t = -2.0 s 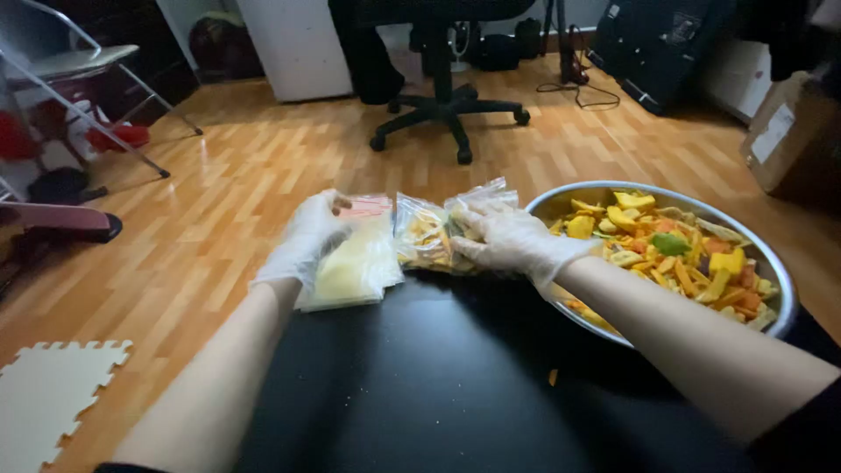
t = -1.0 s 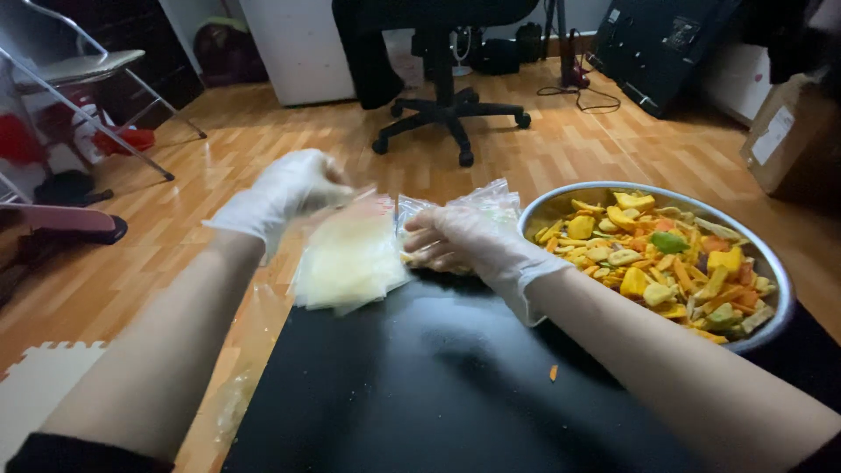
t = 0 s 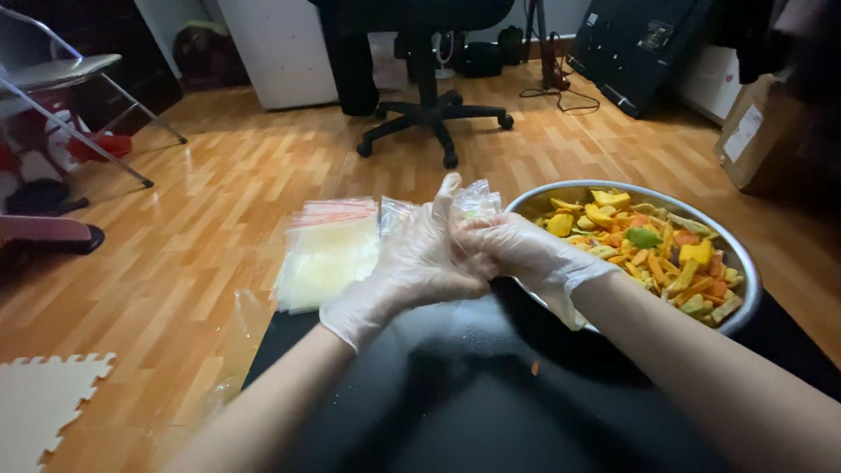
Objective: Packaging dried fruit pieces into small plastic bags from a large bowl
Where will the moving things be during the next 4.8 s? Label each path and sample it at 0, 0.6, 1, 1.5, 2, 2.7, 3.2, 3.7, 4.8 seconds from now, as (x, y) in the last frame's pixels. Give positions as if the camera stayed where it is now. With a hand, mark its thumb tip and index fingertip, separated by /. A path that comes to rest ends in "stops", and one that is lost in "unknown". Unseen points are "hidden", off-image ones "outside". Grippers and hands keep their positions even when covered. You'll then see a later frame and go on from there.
clear zip bag with red seal line: (444, 243) (481, 232) (434, 246) (443, 248) (454, 248) (496, 257) (488, 257) (484, 251) (467, 269)
left hand: (476, 248)/(441, 176) (499, 253)/(467, 178) (503, 278)/(492, 165) (476, 294)/(515, 187) (514, 297)/(495, 238) (531, 276)/(496, 234) (532, 240)/(496, 229) (512, 211)/(492, 225) (461, 176)/(478, 204)
right hand: (443, 238)/(445, 237) (489, 220)/(490, 220) (511, 168)/(455, 220) (519, 177)/(483, 207) (525, 176)/(489, 209) (566, 268)/(579, 255) (547, 208)/(555, 201) (555, 227)/(556, 218) (483, 220)/(482, 198)

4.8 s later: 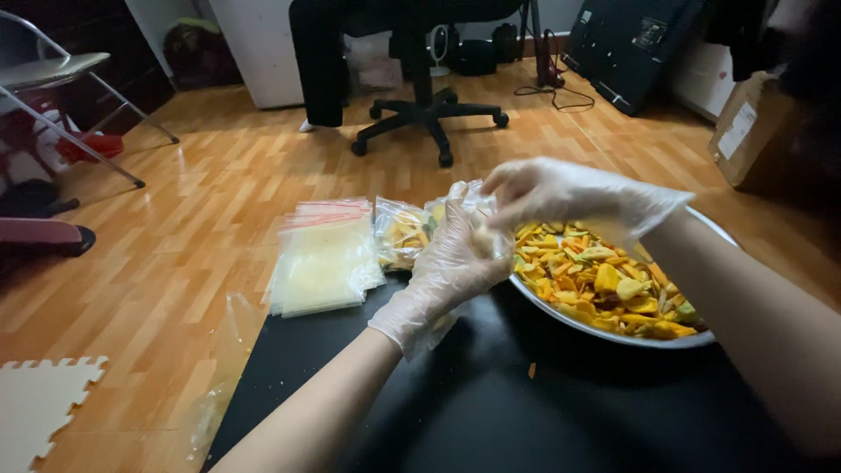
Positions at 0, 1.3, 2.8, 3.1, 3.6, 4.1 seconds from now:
yellow dried fruit piece: hidden hidden hidden hidden (557, 219) (568, 184)
left hand: (459, 180)/(477, 208) (495, 202)/(469, 221) (506, 267)/(457, 189) stops
right hand: (482, 224)/(480, 202) (489, 195)/(491, 189) (493, 212)/(483, 213) (522, 191)/(512, 182) (541, 247)/(550, 231) (558, 207)/(559, 192)

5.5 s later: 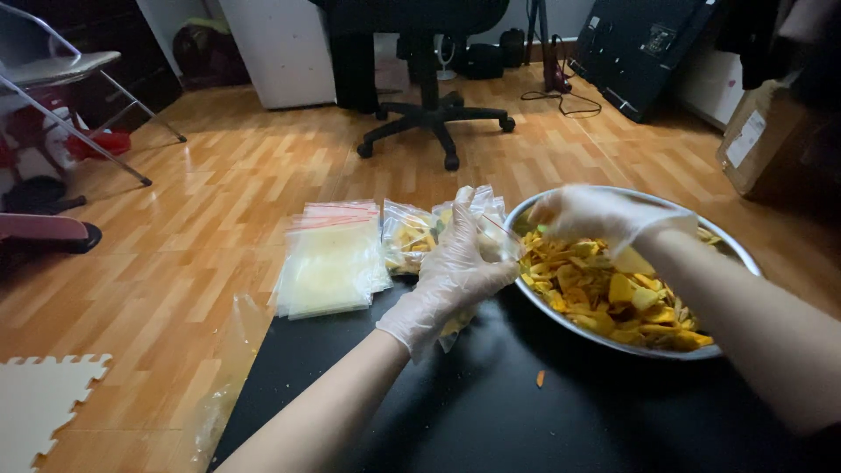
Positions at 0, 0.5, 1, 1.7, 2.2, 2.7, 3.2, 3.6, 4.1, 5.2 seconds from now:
yellow dried fruit slice: hidden hidden hidden hidden (560, 216) (500, 218) hidden hidden hidden hidden
left hand: (515, 270)/(469, 188) (525, 245)/(470, 190) (519, 265)/(472, 190) (526, 265)/(478, 189) (521, 267)/(472, 188) (467, 180)/(483, 211) (486, 190)/(477, 209) (508, 210)/(473, 192) (481, 185)/(479, 217) (519, 264)/(473, 186)
right hand: (546, 240)/(528, 221) (524, 187)/(527, 177) (522, 243)/(530, 238) (531, 188)/(525, 191) (555, 231)/(560, 222) (502, 205)/(506, 208) (557, 252)/(562, 243) (556, 203)/(560, 209) (557, 245)/(562, 233) (577, 246)/(585, 237)

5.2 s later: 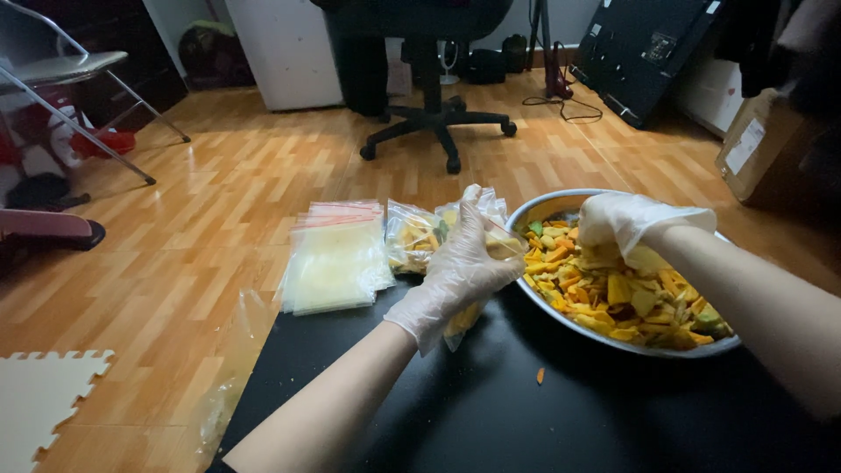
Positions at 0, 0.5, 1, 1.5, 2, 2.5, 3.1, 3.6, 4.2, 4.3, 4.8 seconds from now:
left hand: (519, 261)/(476, 186) (522, 261)/(481, 188) (518, 261)/(480, 191) (518, 264)/(480, 194) (521, 267)/(487, 200) (520, 267)/(486, 201) (520, 271)/(489, 207) (523, 274)/(493, 212) (521, 275)/(492, 216) (523, 277)/(495, 218) (528, 276)/(503, 219)
right hand: (576, 246)/(583, 238) (532, 182)/(529, 190) (551, 256)/(554, 247) (560, 257)/(557, 251) (516, 193)/(520, 195) (533, 255)/(531, 249) (500, 188)/(509, 205) (493, 192)/(500, 192) (517, 216)/(519, 216) (509, 212)/(502, 218) (523, 260)/(525, 251)

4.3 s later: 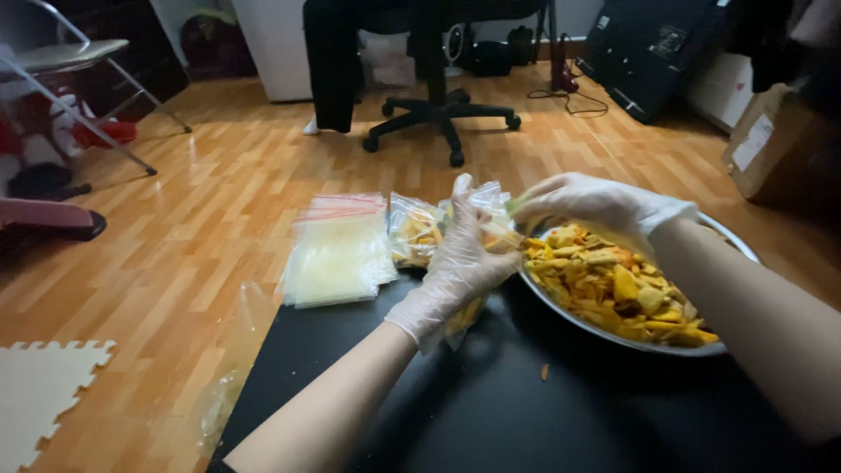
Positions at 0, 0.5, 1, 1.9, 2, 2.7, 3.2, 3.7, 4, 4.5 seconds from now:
clear zip bag with red seal line: (478, 276) (480, 277) (471, 275) (484, 258) (483, 269) (482, 262) (479, 269) (486, 271) (492, 283) (492, 283)
left hand: (527, 272)/(500, 212) (533, 271)/(507, 213) (524, 270)/(501, 213) (460, 203)/(456, 196) (485, 239)/(478, 210) (496, 264)/(482, 241) (477, 234)/(468, 232) (452, 217)/(448, 213) (459, 224)/(452, 216) (474, 228)/(460, 211)
right hand: (514, 206)/(506, 211) (527, 254)/(529, 245) (486, 210)/(488, 218) (501, 200)/(494, 195) (489, 192)/(482, 194) (478, 234)/(487, 236) (482, 224)/(479, 220) (511, 213)/(509, 217) (505, 218)/(504, 228) (490, 238)/(495, 224)

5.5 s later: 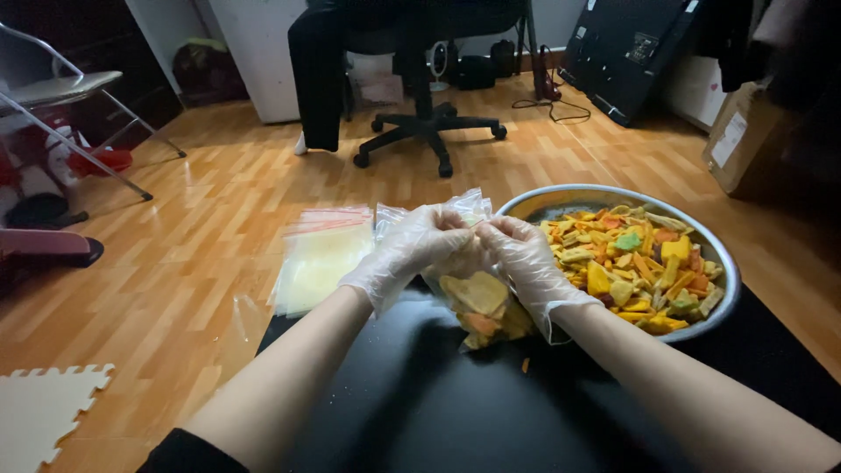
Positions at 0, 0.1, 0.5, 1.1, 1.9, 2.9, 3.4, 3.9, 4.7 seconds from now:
clear zip bag with red seal line: (477, 288) (478, 287) (478, 286) (478, 285) (474, 282) (480, 279) (449, 246) (466, 256) (470, 261)
left hand: (479, 248)/(474, 243) (478, 244)/(475, 238) (487, 250)/(480, 247) (461, 243)/(460, 242) (437, 232)/(435, 234) (477, 245)/(480, 244) (451, 216)/(448, 231) (472, 241)/(463, 240) (509, 234)/(498, 214)
right hand: (480, 225)/(481, 228) (478, 225)/(481, 227) (476, 229)/(482, 227) (476, 230)/(480, 230) (477, 232)/(484, 227) (476, 228)/(484, 224) (482, 227)/(492, 224) (492, 222)/(499, 217) (470, 216)/(475, 206)

